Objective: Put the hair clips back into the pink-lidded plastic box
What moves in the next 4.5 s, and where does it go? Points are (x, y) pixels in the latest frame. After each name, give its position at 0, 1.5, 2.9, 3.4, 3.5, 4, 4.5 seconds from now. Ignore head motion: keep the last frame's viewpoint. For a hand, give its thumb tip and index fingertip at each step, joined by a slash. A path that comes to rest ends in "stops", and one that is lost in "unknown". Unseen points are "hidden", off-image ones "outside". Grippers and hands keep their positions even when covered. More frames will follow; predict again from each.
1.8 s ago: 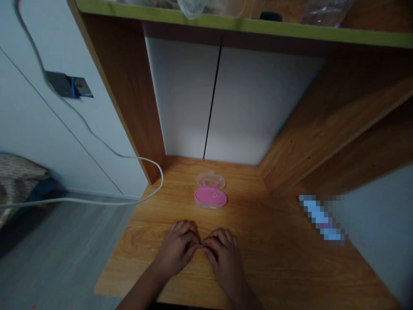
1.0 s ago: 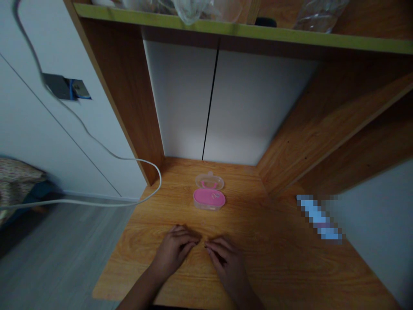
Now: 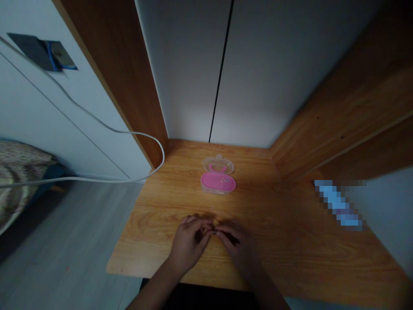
pink-lidded clear plastic box: (218, 181) (218, 181) (217, 211) (214, 206) stops
small dark hair clip: (214, 232) (211, 232) (234, 229) (214, 203) (211, 203) stops
left hand: (210, 231)/(213, 225) (210, 234)/(214, 224) (209, 227)/(200, 192) (210, 224)/(205, 198) (210, 224)/(205, 199) (208, 221)/(203, 196) (194, 225)/(187, 217)
right hand: (218, 232)/(214, 229) (215, 239)/(209, 234) (235, 235)/(234, 232) (217, 207)/(216, 202) (214, 206)/(214, 203) (230, 235)/(228, 231) (226, 240)/(222, 240)

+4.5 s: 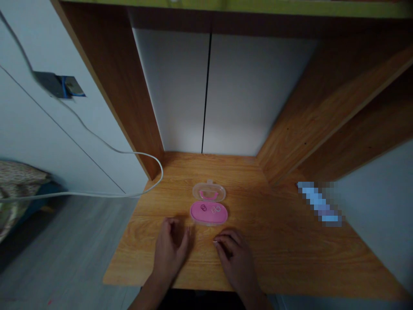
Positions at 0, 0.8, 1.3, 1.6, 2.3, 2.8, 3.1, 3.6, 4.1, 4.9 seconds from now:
small pale hair clip: hidden hidden hidden (202, 243) (205, 244) (208, 249) (210, 252) (209, 249) (208, 246) hidden
left hand: (188, 229)/(182, 222) (198, 242)/(200, 243) (201, 249)/(207, 245) (202, 249)/(208, 243) (203, 249)/(209, 244) (203, 250)/(208, 244) (208, 257)/(211, 252) (205, 257)/(207, 259) (200, 247)/(204, 248) (202, 249)/(208, 246)
right hand: (219, 242)/(215, 243) (216, 248)/(208, 243) (218, 249)/(209, 246) (217, 248)/(209, 242) (220, 247)/(209, 242) (215, 247)/(209, 243) (212, 251)/(207, 248) (210, 257)/(203, 245) (213, 247)/(211, 250) (217, 246)/(211, 244)

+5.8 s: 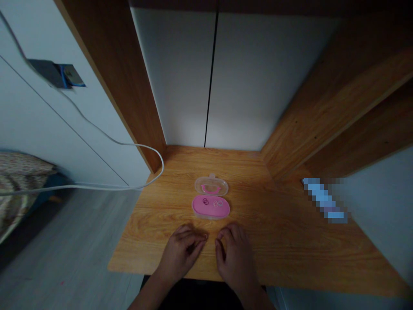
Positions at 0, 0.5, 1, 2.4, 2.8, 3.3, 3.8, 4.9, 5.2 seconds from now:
left hand: (204, 242)/(209, 242) (204, 242)/(208, 243) (205, 242)/(207, 241) (207, 249)/(210, 242) (207, 250)/(212, 242) (208, 250)/(211, 247) (210, 253)/(212, 252) (207, 254)/(210, 260) (205, 254)/(210, 257)
right hand: (221, 242)/(220, 242) (223, 238)/(221, 238) (220, 238)/(218, 242) (210, 250)/(210, 248) (208, 253)/(203, 247) (212, 250)/(204, 248) (215, 250)/(207, 246) (212, 253)/(206, 252) (212, 253)/(205, 251)

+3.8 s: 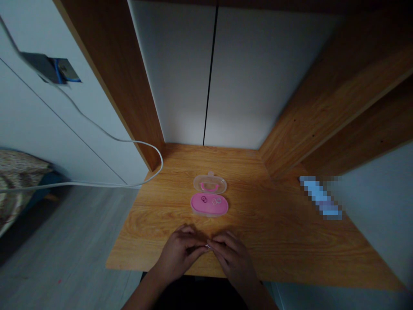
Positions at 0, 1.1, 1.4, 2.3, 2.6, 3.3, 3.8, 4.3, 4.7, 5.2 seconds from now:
small pale hair clip: (208, 245) (206, 248) (205, 249) (205, 250) (213, 231) (207, 206) hidden hidden hidden hidden
left hand: (208, 250)/(210, 249) (206, 250)/(208, 256) (203, 251)/(208, 254) (206, 252)/(207, 257) (202, 242)/(205, 248) (205, 238)/(209, 225) (202, 237)/(202, 238) (201, 239)/(199, 241) (201, 241)/(204, 237) (201, 241)/(203, 238)
right hand: (213, 246)/(205, 243) (211, 250)/(204, 249) (210, 250)/(203, 248) (210, 252)/(206, 249) (217, 233)/(215, 232) (211, 209)/(209, 209) (213, 236)/(212, 238) (207, 243)/(205, 241) (207, 241)/(203, 238) (207, 243)/(202, 241)

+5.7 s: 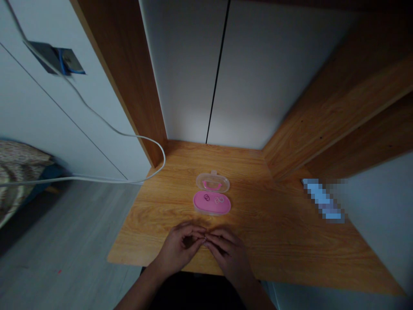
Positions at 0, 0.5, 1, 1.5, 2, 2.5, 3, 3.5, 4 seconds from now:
pink-lidded clear plastic box: (212, 201) (212, 201) (212, 201) (212, 201) (213, 200) (211, 205) (211, 211) stops
small pale hair clip: (205, 239) (207, 238) (209, 211) (200, 197) hidden hidden hidden hidden hidden
left hand: (204, 239)/(207, 234) (201, 238)/(207, 234) (195, 226)/(199, 224) (193, 224)/(196, 222) (191, 221)/(190, 204) (197, 225)/(192, 202) (198, 224)/(194, 206) stops
right hand: (207, 242)/(202, 238) (209, 241)/(204, 238) (212, 215)/(209, 205) (201, 202)/(197, 192) (222, 215)/(239, 185) (221, 220)/(238, 189) (223, 226)/(238, 191) (221, 230)/(233, 193) (222, 225)/(226, 214)

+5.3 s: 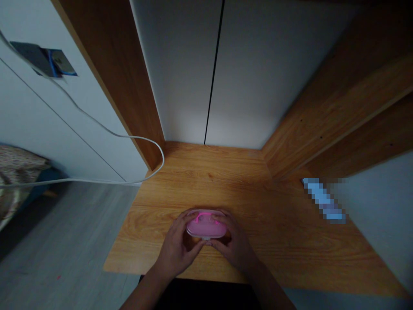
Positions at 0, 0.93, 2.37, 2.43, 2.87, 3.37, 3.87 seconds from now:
pink-lidded clear plastic box: (206, 226) (207, 225) (256, 182) (260, 179) (270, 176) (275, 179) (275, 179)
right hand: (209, 242)/(212, 218) (212, 238)/(213, 218) (257, 191)/(266, 180) (260, 186)/(270, 177) (250, 176)/(255, 165) (243, 179)/(243, 165) (245, 179)/(242, 171)

